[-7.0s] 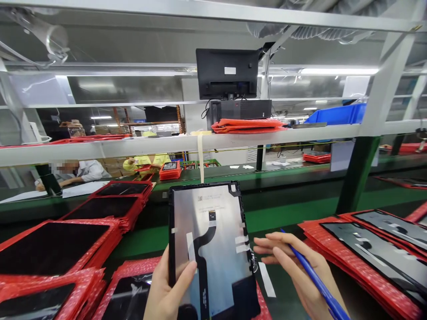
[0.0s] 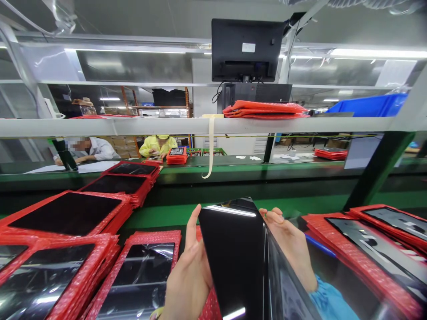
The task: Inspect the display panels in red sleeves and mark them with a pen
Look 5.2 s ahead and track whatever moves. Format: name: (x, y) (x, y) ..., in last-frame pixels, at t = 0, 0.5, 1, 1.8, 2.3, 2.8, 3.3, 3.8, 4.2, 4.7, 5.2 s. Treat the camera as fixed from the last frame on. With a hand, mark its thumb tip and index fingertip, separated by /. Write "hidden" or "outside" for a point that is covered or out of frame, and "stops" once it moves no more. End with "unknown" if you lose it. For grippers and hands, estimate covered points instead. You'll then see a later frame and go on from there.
blue pen: (312, 242) (302, 249) (297, 241) (266, 247) (274, 278) (271, 285) (293, 298) (278, 297) (271, 307) (275, 288) (323, 262)
black display panel with silver back: (235, 265) (237, 264) (221, 272) (222, 283) (222, 283) (206, 293) (136, 303) (144, 295) stops
black display panel with silver back: hidden hidden hidden hidden hidden (226, 293) (226, 293) (226, 293) (226, 293) (228, 289) (230, 264)
red bubble-wrap sleeve: (208, 298) (208, 298) (208, 298) (208, 298) (242, 289) (223, 300) (142, 302) (149, 293) stops
left hand: (198, 238)/(196, 205) (204, 245)/(197, 207) (195, 227)/(186, 211) (193, 259)/(186, 246) (199, 282)/(185, 289) (188, 270)/(188, 256) (115, 285)/(112, 277) (172, 275)/(170, 271) (195, 281)/(194, 267) (217, 275)/(216, 262) (208, 236)/(199, 216)
right hand: (275, 219)/(281, 218) (262, 222)/(273, 218) (273, 217)/(276, 215) (248, 236)/(245, 232) (255, 252)/(250, 243) (251, 261)/(247, 250) (263, 259)/(248, 265) (239, 299)/(259, 312) (240, 307)/(256, 317) (240, 285)/(249, 296) (289, 229)/(271, 224)

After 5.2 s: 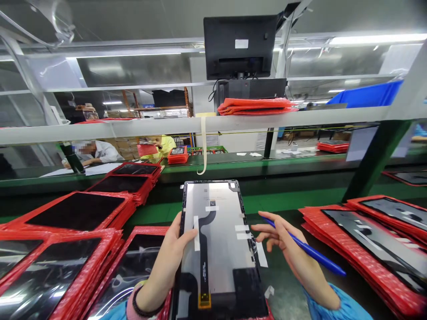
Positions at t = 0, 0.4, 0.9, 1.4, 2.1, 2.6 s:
blue pen: (304, 246) (297, 249) (292, 264) (289, 262) (306, 267) (285, 264)
black display panel with silver back: (218, 249) (214, 233) (205, 231) (208, 235) stops
left hand: (198, 226)/(193, 209) (194, 214)/(185, 196) (186, 224)/(176, 206) (185, 227)/(173, 206) (185, 223)/(178, 205) (188, 231)/(176, 208)
right hand: (273, 218)/(259, 215) (256, 226)/(249, 217) (250, 251)/(241, 232) (243, 237)/(240, 240) (251, 234)/(249, 265) (241, 235)/(247, 259)

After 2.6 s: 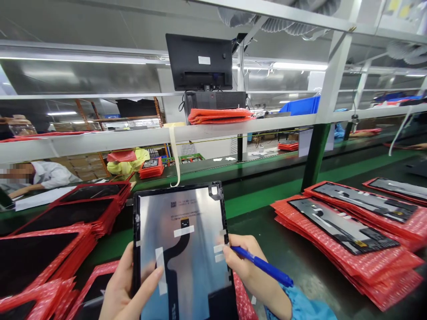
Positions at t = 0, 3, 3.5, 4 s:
blue pen: (262, 265) (254, 292) (269, 296) (266, 289)
black display panel with silver back: (183, 256) (167, 254) (158, 266) (163, 265)
right hand: (219, 246)/(227, 270) (211, 278)/(197, 250) (223, 273)/(209, 290) (216, 272)/(214, 286)

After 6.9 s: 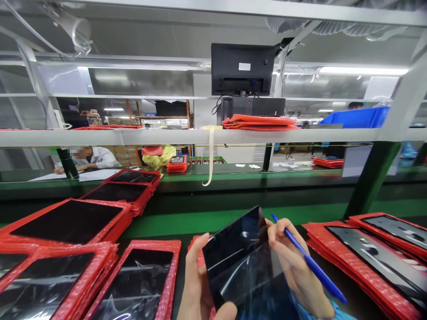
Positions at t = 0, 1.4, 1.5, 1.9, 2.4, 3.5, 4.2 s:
blue pen: (310, 260) (292, 243) (289, 242) (289, 245) (279, 249) (281, 279) (274, 304)
black display panel with silver back: (246, 269) (234, 278) (234, 278) (236, 278) (236, 284) (223, 292) (222, 294)
red bubble-wrap sleeve: (199, 262) (199, 262) (199, 262) (199, 262) (199, 262) (199, 262) (234, 293)
left hand: (229, 287)/(199, 233) (199, 233)/(193, 216) (201, 236)/(194, 216) (197, 234)/(195, 217) (217, 250)/(197, 222) (193, 271)/(182, 258) (201, 276)/(197, 258)
right hand: (271, 237)/(281, 235) (262, 237)/(265, 222) (262, 236)/(264, 222) (259, 239)/(264, 221) (255, 236)/(256, 225) (260, 256)/(256, 249) (251, 283)/(243, 286)

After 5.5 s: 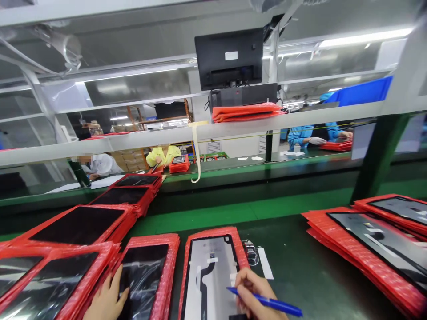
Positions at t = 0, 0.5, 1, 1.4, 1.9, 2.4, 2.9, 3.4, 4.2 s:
blue pen: (264, 301) (278, 313) (266, 295) (255, 291) (293, 304) (280, 310) (313, 280) (284, 265) (279, 268)
black display panel with silver back: (212, 280) (212, 280) (206, 257) (201, 241) (195, 243) (192, 243) (195, 244) (192, 243) (198, 244)
right hand: (239, 284)/(236, 292) (228, 309)/(231, 303) (247, 291)/(240, 287) (239, 310)/(239, 293) (244, 256)/(265, 294) (232, 261)/(253, 297) (255, 241)/(262, 256) (241, 232)/(227, 232) (235, 249)/(234, 248)

